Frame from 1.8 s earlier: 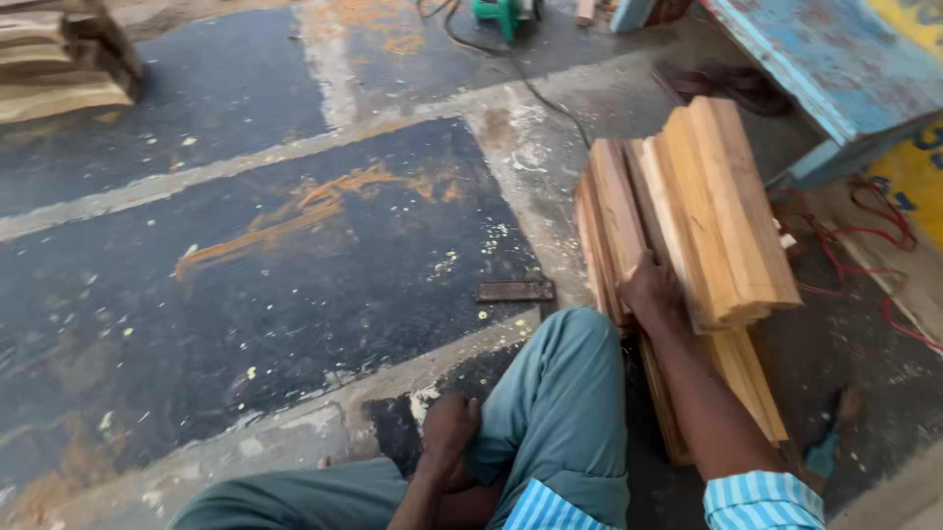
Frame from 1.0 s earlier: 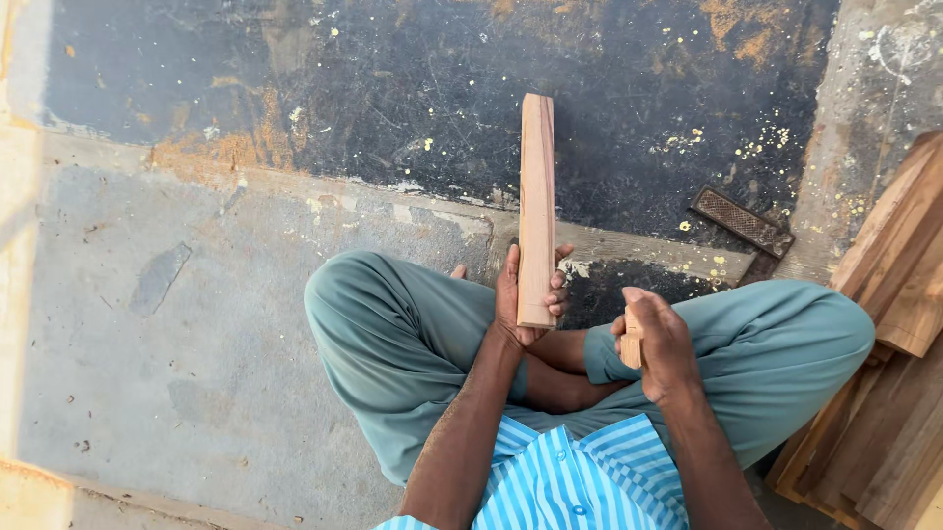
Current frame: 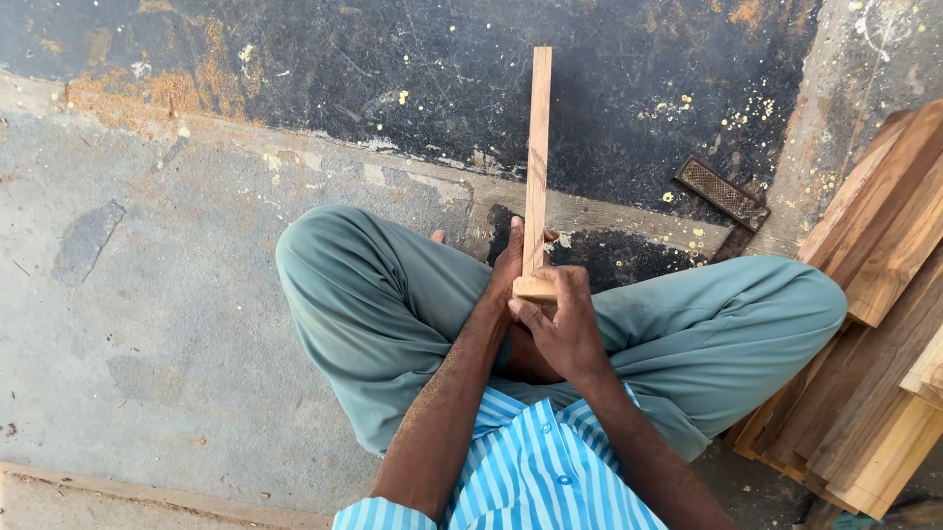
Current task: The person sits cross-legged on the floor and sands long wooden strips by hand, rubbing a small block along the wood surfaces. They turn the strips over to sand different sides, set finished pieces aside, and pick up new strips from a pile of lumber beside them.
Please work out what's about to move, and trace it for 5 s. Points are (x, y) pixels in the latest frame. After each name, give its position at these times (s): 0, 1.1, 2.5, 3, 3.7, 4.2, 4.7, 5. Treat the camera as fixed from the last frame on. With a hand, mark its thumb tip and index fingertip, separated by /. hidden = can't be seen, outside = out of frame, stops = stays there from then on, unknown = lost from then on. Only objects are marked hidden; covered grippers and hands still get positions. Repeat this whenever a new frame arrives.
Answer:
small wooden sanding block: (535, 289) (536, 281) (567, 190) (554, 167) (552, 196) (640, 153) (625, 250) (615, 307)
pale pinkish wooden strip: (538, 169) (527, 164) (560, 287) (560, 296) (559, 293) (573, 252) (518, 170) (506, 189)
left hand: (513, 218)/(552, 244) (507, 201)/(545, 218) (546, 321)/(545, 306) (578, 265)/(537, 229) (573, 274)/(535, 228) (597, 223)/(553, 191) (512, 201)/(551, 203) (495, 234)/(540, 248)
right hand: (517, 305)/(540, 274) (506, 288)/(540, 259) (543, 197)/(560, 183) (522, 178)/(557, 156) (518, 181)/(554, 161) (613, 87)/(608, 128) (523, 268)/(544, 215) (608, 310)/(603, 275)

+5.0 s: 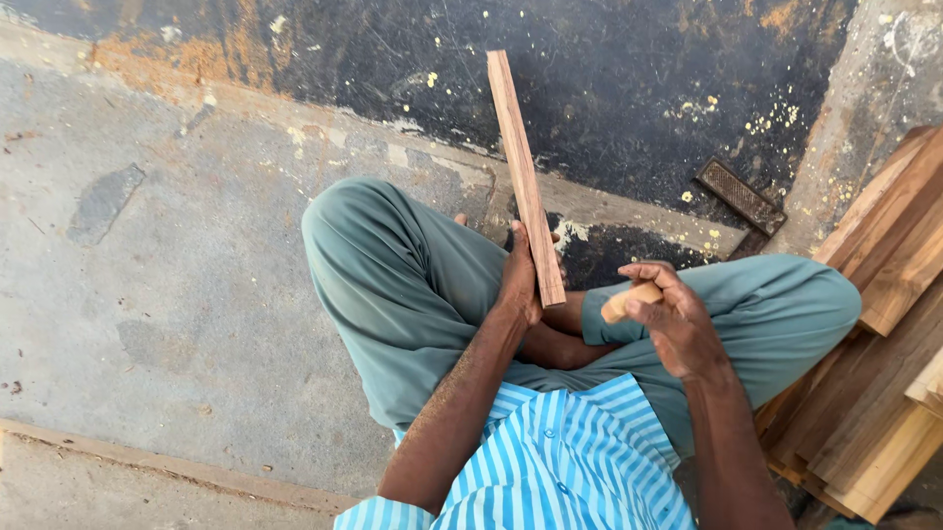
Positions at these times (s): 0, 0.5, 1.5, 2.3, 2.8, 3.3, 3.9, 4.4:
small wooden sanding block: (631, 302) (549, 296) (612, 213) (593, 155) (571, 135) (563, 172) (561, 118) (610, 348)
pale pinkish wooden strip: (526, 180) (532, 174) (547, 185) (573, 271) (573, 263) stops
left hand: (512, 224)/(556, 241) (514, 218)/(552, 240) (525, 219)/(558, 249) (589, 233)/(545, 197) (577, 252)/(546, 211) (578, 254)/(545, 212) (567, 246)/(540, 206) (575, 205)/(549, 204)
right hand: (624, 303)/(619, 269) (520, 311)/(552, 280) (588, 217)/(602, 204) (558, 148)/(582, 142) (543, 132)/(570, 127) (539, 178)/(566, 163) (539, 132)/(559, 111) (569, 307)/(591, 261)

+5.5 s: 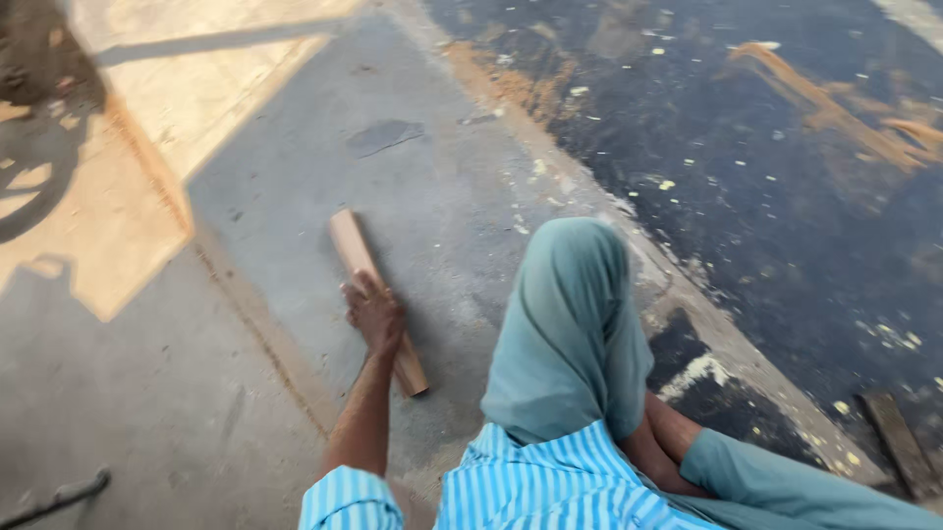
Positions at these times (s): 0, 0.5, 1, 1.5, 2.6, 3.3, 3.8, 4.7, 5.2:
small wooden sanding block: hidden outside outside (689, 445) (693, 376) (686, 373) (686, 371) (682, 383) (726, 411)
golden-brown wooden strip: hidden outside outside (729, 317) (715, 294) (716, 290) (716, 289) (714, 294) (723, 346)

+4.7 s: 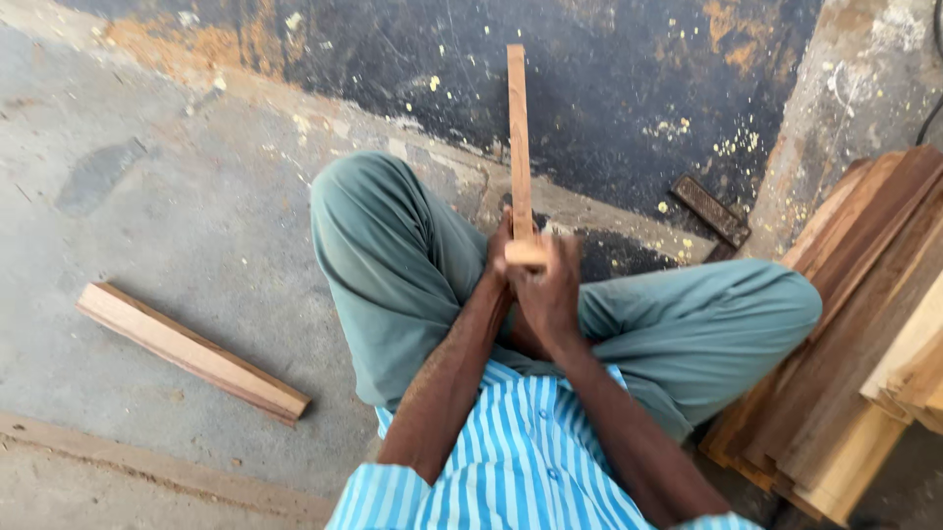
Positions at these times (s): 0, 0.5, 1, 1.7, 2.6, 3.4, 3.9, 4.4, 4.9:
small wooden sanding block: (526, 253) (574, 256) (603, 263) (553, 174) (551, 150) (621, 175) (640, 199) (588, 259) (544, 259)
golden-brown wooden strip: (520, 159) (545, 203) (547, 276) (543, 284) (543, 277) (547, 262) (615, 86) (530, 166) (522, 160)
left hand: (509, 201)/(541, 216) (529, 249)/(557, 266) (563, 202)/(532, 201) (564, 225)/(528, 204) (559, 232)/(527, 210) (574, 204)/(544, 183) (585, 133)/(569, 83) (509, 184)/(541, 215) (504, 193)/(535, 221)
right hand: (502, 262)/(536, 243) (560, 217)/(566, 223) (587, 231)/(583, 236) (523, 161)/(551, 149) (518, 159)/(547, 148) (613, 114)/(607, 147) (626, 163)/(659, 100) (588, 253)/(583, 234) (517, 271)/(543, 248)

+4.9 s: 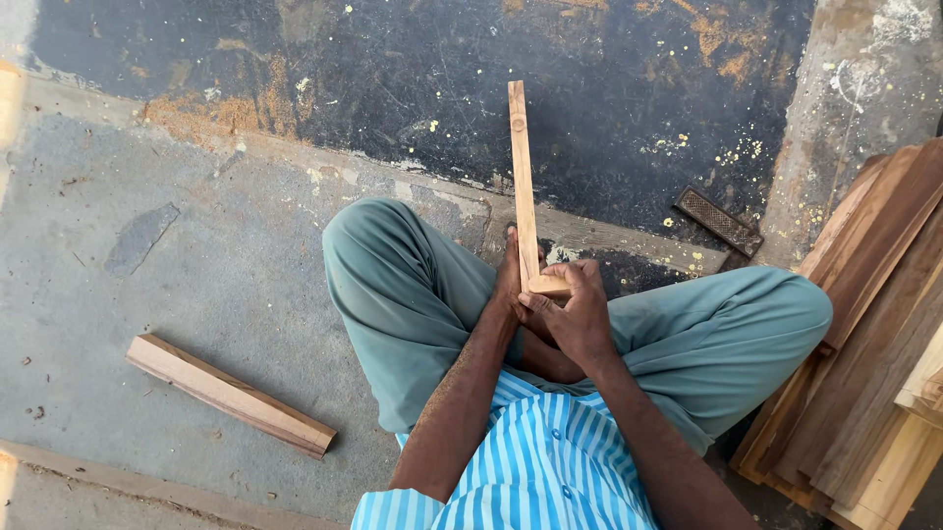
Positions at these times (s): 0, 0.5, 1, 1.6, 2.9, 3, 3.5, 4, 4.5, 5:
small wooden sanding block: (550, 284) (539, 285) (536, 262) (536, 283) (568, 317) (565, 332) (559, 169) (557, 190) (555, 163) (609, 171)
golden-brown wooden strip: (523, 188) (519, 185) (519, 183) (516, 185) (564, 273) (562, 282) (562, 280) (562, 278) (561, 274) (558, 281)
left hand: (508, 221)/(542, 245) (510, 228)/(545, 243) (511, 224)/(549, 240) (507, 222)/(544, 240) (538, 262)/(533, 259) (548, 235)/(527, 228) (569, 246)/(541, 225) (572, 253)/(542, 230) (566, 258)/(537, 232) (564, 244)/(539, 228)
right hand: (524, 298)/(548, 273) (514, 300)/(543, 275) (510, 289)/(540, 265) (507, 289)/(539, 267) (549, 279)/(567, 273) (554, 290)/(568, 283) (530, 168)/(556, 159) (525, 187)/(555, 174) (524, 185)/(553, 170) (605, 130)/(605, 146)

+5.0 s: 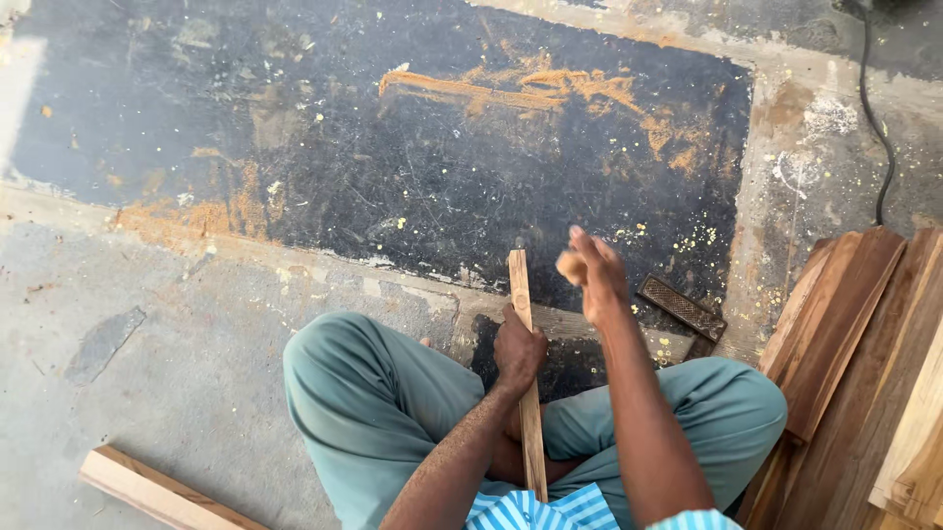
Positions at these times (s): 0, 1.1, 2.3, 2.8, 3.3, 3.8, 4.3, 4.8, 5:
small wooden sanding block: (570, 266) (552, 374) (593, 401) (801, 476) (806, 411) (536, 403) (564, 388) (510, 389) (513, 394)
golden-brown wooden strip: (528, 375) (173, 513) (198, 409) (185, 423) (172, 438) (158, 453) stops
dark reddish wooden strip: (840, 331) (840, 331) (840, 331) (840, 331) (844, 312) (501, 292) (499, 284) stops
left hand: (537, 326)/(512, 308) (217, 459)/(149, 495) (234, 395)/(175, 399) unknown
right hand: (563, 230)/(565, 241) (527, 333)/(529, 319) (576, 350)/(581, 336) (824, 430)/(861, 424) (802, 366)/(828, 343) (520, 359)/(518, 343) (577, 395)/(564, 375) (485, 405)/(516, 378) (488, 398)/(516, 370)

